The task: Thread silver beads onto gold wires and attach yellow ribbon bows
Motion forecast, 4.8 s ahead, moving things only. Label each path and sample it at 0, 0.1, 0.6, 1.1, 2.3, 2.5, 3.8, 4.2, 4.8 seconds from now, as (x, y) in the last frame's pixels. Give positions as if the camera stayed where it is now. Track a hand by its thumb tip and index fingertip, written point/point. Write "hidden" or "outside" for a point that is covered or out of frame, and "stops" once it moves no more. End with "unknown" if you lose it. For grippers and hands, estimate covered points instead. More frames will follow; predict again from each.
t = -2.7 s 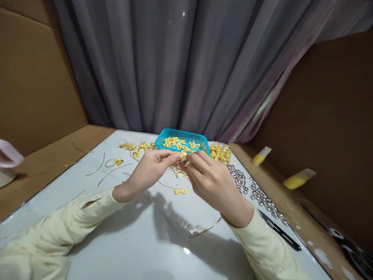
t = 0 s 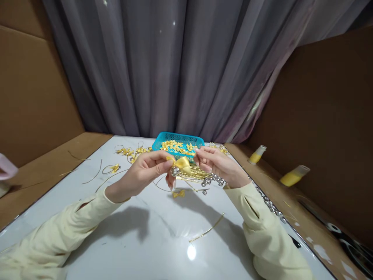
yellow ribbon bow with silver bead: (180, 166) (183, 168) (187, 169) (177, 171) (159, 207) (160, 209) (157, 204) stops
thin gold wire: (190, 156) (190, 159) (184, 163) (189, 163) (192, 190) hidden hidden hidden hidden
left hand: (175, 162)/(175, 170) (179, 165)/(179, 174) (180, 160)/(189, 166) (176, 165)/(185, 176) (157, 203)/(160, 212) (157, 207)/(163, 211) (128, 154)/(131, 157) (150, 188)/(150, 191) (167, 208)/(169, 204)
right hand: (196, 151)/(205, 162) (195, 153)/(206, 166) (184, 162)/(196, 176) (197, 150)/(194, 162) (196, 190)/(194, 187) (196, 189)/(195, 190) unknown

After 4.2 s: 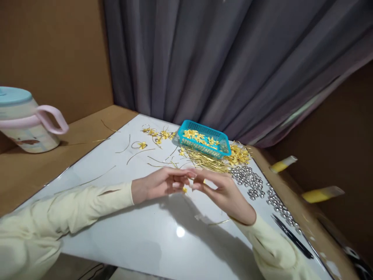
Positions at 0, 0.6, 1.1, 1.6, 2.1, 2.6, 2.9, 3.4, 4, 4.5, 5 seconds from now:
thin gold wire: hidden (204, 189) (203, 189) (203, 197) (202, 212) (202, 212) (203, 213) (202, 207) (200, 204) (201, 201) (200, 201)
left hand: (188, 171)/(190, 175) (200, 192)/(201, 189) (199, 187)/(194, 190) (199, 198)/(189, 201) (200, 212)/(194, 212) (199, 213)/(198, 219) (198, 214)/(197, 220) (201, 205)/(192, 214) (199, 204)/(195, 212) stops
right hand: (194, 184)/(185, 173) (210, 182)/(206, 194) (209, 184)/(202, 188) (207, 202)/(202, 204) (209, 215)/(210, 218) (208, 215)/(207, 217) (210, 222)/(204, 220) (205, 210)/(205, 213) (205, 205)/(204, 209) (204, 202)/(204, 208) (203, 202)/(203, 208)

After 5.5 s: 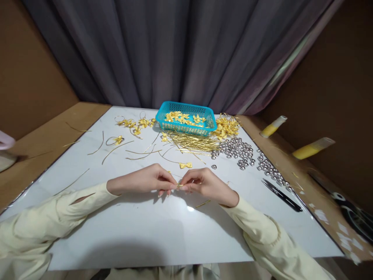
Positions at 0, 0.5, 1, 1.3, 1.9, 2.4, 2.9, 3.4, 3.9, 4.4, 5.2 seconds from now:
yellow ribbon bow with silver bead: (165, 173) (165, 173) (165, 173) (164, 174) (164, 174) (168, 176) (178, 148) (179, 144) (185, 163) (197, 158) (197, 159)
thin gold wire: (179, 185) (178, 179) (178, 181) (176, 179) (170, 183) (175, 181) (183, 170) (192, 178) (187, 172) (193, 172) (195, 169)
left hand: (176, 188)/(174, 196) (178, 182)/(175, 191) (177, 179)/(179, 184) (172, 177)/(173, 184) (161, 170)/(160, 167) (161, 174)/(163, 179) (175, 148)/(184, 150) (173, 147)/(189, 140) (176, 162)/(197, 162) (193, 158)/(182, 170) (194, 165)/(186, 175)
right hand: (180, 188)/(181, 190) (182, 180)/(178, 184) (181, 178)/(177, 183) (181, 178)/(174, 183) (176, 179)/(175, 187) (181, 179)/(176, 182) (187, 174)/(186, 179) (197, 183)/(196, 191) (192, 167)/(190, 171) (196, 162)/(195, 170) (199, 164)/(197, 171)

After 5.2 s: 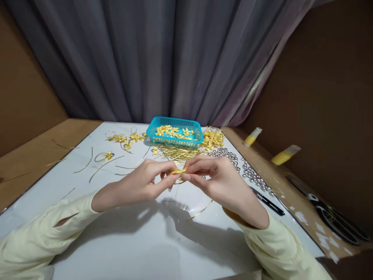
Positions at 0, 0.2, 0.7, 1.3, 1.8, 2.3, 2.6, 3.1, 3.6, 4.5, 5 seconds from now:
yellow ribbon bow with silver bead: (178, 172) (179, 171) (175, 165) (174, 164) (174, 167) (173, 171) (176, 177) (175, 171) stops
thin gold wire: (181, 181) (181, 181) (182, 169) (177, 168) (184, 162) (216, 138) (210, 132) (200, 145) (181, 167) stops
left hand: (179, 177)/(173, 187) (178, 176)/(174, 186) (176, 168)/(174, 181) (175, 164)/(172, 178) (168, 161)/(159, 172) (175, 170)/(164, 179) (177, 173)/(164, 184) (175, 169)/(168, 179) (177, 167)/(170, 176) (175, 170)/(166, 180) (176, 171)/(166, 181)
right hand: (184, 176)/(182, 182) (186, 174)/(183, 180) (193, 171)/(185, 169) (175, 169)/(172, 178) (192, 158)/(192, 164) (226, 126)/(221, 128) (217, 133)/(213, 118) (213, 143)/(209, 137) (191, 168)/(186, 173) (188, 166)/(185, 173) (186, 169)/(186, 175)

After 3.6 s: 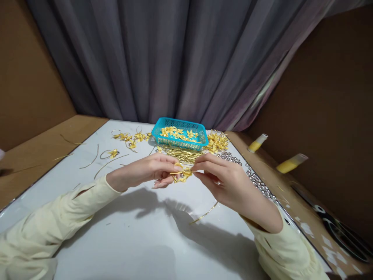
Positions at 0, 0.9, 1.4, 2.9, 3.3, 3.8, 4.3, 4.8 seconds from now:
yellow ribbon bow with silver bead: (182, 173) (181, 176) (182, 175) (184, 174) (184, 171) (182, 157) (177, 147) (178, 147)
thin gold wire: (189, 170) (186, 170) (188, 172) (190, 184) (189, 180) (192, 174) (192, 165) (187, 162)
left hand: (185, 170)/(178, 179) (183, 173)/(174, 182) (185, 173)/(174, 183) (179, 178)/(174, 187) (177, 174)/(179, 184) (179, 160)/(179, 171) (174, 147)/(175, 159) (176, 148)/(176, 158)
right hand: (199, 171)/(194, 177) (195, 169)/(193, 176) (193, 172)/(194, 178) (193, 175)/(196, 184) (192, 169)/(191, 180) (189, 166)/(190, 175) (194, 162)/(187, 163) (193, 160)/(185, 162)

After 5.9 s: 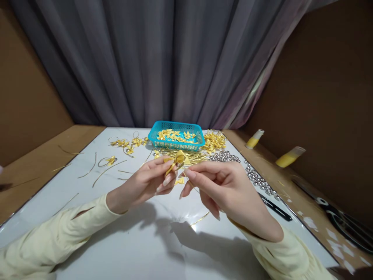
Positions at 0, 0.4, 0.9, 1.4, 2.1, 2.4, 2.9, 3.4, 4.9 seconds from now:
yellow ribbon bow with silver bead: (177, 162) (176, 164) (175, 163) (169, 150) (178, 167) (176, 171) (175, 177) (176, 170) (166, 193)
thin gold wire: (184, 173) (186, 173) (181, 173) (174, 172) (187, 177) (183, 184) (185, 193) (181, 188) hidden
left hand: (175, 162)/(171, 177) (175, 165)/(165, 181) (172, 163)/(163, 180) (165, 152)/(166, 165) (175, 166)/(172, 183) (176, 170)/(174, 185) (176, 170)/(173, 186) (175, 168)/(171, 185) (166, 194)/(163, 207)
right hand: (185, 172)/(182, 192) (186, 172)/(193, 195) (185, 171)/(189, 190) (179, 167)/(177, 181) (193, 169)/(187, 176) (190, 170)/(183, 177) (189, 173)/(181, 181) (195, 167)/(189, 174) (173, 194)/(167, 198)

